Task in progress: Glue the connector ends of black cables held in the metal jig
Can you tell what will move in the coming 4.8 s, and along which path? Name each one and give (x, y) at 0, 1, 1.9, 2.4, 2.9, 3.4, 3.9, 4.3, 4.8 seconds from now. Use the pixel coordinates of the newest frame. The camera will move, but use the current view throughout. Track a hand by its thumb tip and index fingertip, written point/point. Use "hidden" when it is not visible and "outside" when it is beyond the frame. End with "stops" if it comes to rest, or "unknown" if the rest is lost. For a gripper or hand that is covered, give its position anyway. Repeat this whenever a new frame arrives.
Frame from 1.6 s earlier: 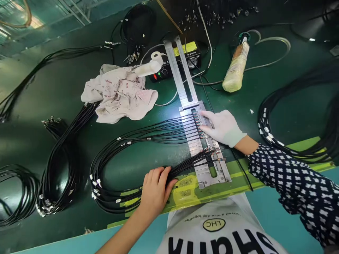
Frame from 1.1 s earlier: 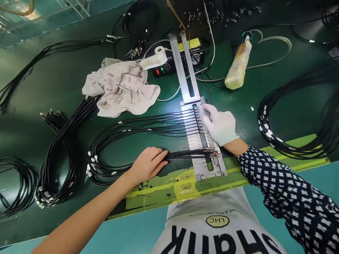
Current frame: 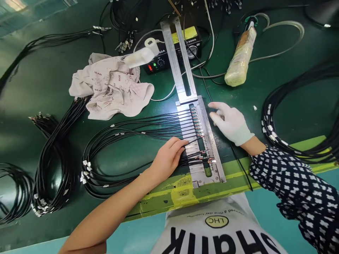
black cable with connector: (148, 164) (146, 153) (147, 151) (148, 150) (145, 154) hidden hidden hidden hidden
left hand: (184, 149)/(189, 144) (178, 146)/(186, 139) (178, 144)/(187, 138) (178, 144)/(187, 139) (175, 147)/(186, 140) (181, 159)/(184, 156) (177, 151)/(189, 144) (174, 147)/(190, 143) (177, 151)/(189, 143)
right hand: (213, 114)/(210, 106) (213, 112)/(209, 106) (209, 128)/(205, 114) (207, 128)/(205, 115) (203, 133)/(204, 115) (208, 134)/(208, 118) (208, 131)/(208, 117) (208, 130)/(207, 118) (205, 136)/(205, 120)

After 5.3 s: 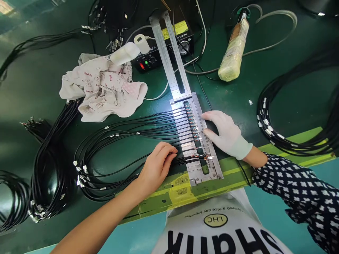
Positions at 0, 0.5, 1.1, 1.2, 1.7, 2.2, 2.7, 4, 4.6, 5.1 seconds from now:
black cable with connector: hidden hidden hidden hidden (140, 166) (143, 161) (144, 159) (145, 163) (144, 161) hidden
left hand: (173, 154)/(177, 153) (171, 153)/(181, 146) (171, 155)/(182, 146) (172, 157)/(182, 148) (176, 162)/(177, 163) (175, 158)/(187, 150) (178, 156)/(188, 148) (178, 161)/(184, 155) (177, 160)/(187, 153) (187, 176)/(190, 169)
right hand: (206, 129)/(202, 117) (205, 129)/(202, 117) (202, 138)/(198, 118) (202, 139)/(199, 119) (206, 138)/(204, 120) (206, 135)/(204, 120) (205, 137)/(201, 121) (206, 135)/(202, 121) (206, 133)/(202, 122) (210, 139)/(206, 128)

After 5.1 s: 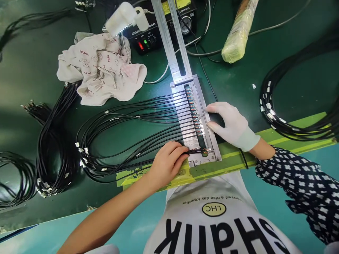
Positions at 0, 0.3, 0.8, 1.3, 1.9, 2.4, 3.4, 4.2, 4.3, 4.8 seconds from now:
black cable with connector: (146, 161) (144, 160) (146, 155) (144, 151) (145, 148) hidden hidden hidden hidden hidden
black cable with connector: hidden hidden hidden hidden hidden (146, 162) (145, 154) (143, 158) (143, 158) (147, 155)
left hand: (185, 158)/(188, 151) (185, 160)/(188, 153) (184, 152)/(188, 148) (180, 146)/(182, 144) (177, 146)/(188, 141) (185, 158)/(187, 157) (178, 151)/(189, 144) (180, 155)/(183, 149) (180, 154)/(183, 149) (181, 155)/(188, 150)

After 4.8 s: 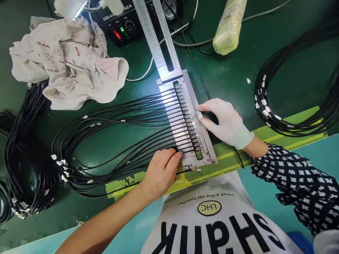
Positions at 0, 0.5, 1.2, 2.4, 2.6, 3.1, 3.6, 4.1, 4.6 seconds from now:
black cable with connector: (118, 190) (117, 192) (122, 185) hidden hidden hidden hidden hidden hidden
glue dispenser pen with hose: hidden hidden hidden outside outside hidden hidden outside (277, 51)
tape-wrapped bottle: (231, 20) (231, 20) (231, 20) (231, 20) (232, 35) (234, 78) (206, 160) (200, 15) (213, 15)
left hand: (175, 160)/(181, 155) (177, 172)/(182, 162) (173, 168)/(186, 159) (176, 170)/(187, 158) (179, 173)/(189, 163) (229, 171)/(202, 84) outside/(208, 178) (229, 35)/outside (162, 71)/(158, 76)
right hand: (204, 119)/(198, 111) (204, 119)/(197, 111) (205, 119)/(198, 111) (210, 86)/(206, 75) unknown

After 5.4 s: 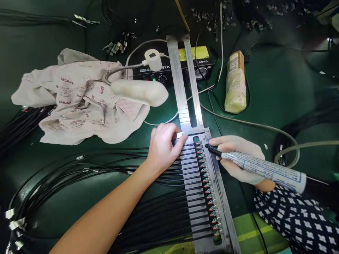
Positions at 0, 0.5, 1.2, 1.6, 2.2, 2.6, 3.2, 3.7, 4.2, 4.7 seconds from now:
glue dispenser pen with hose: (265, 169) (258, 165) (261, 164) (260, 163) (257, 162) (263, 165) (266, 170) (265, 170) (264, 168) (260, 164)

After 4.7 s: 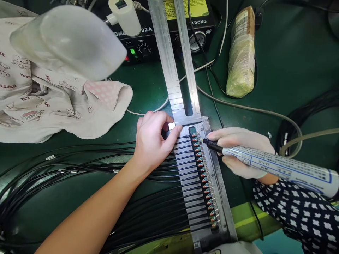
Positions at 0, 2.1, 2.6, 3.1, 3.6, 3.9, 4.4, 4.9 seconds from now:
glue dispenser pen with hose: (281, 169) hidden (299, 188) (285, 182) (287, 185) (286, 182) (286, 183) (289, 186)

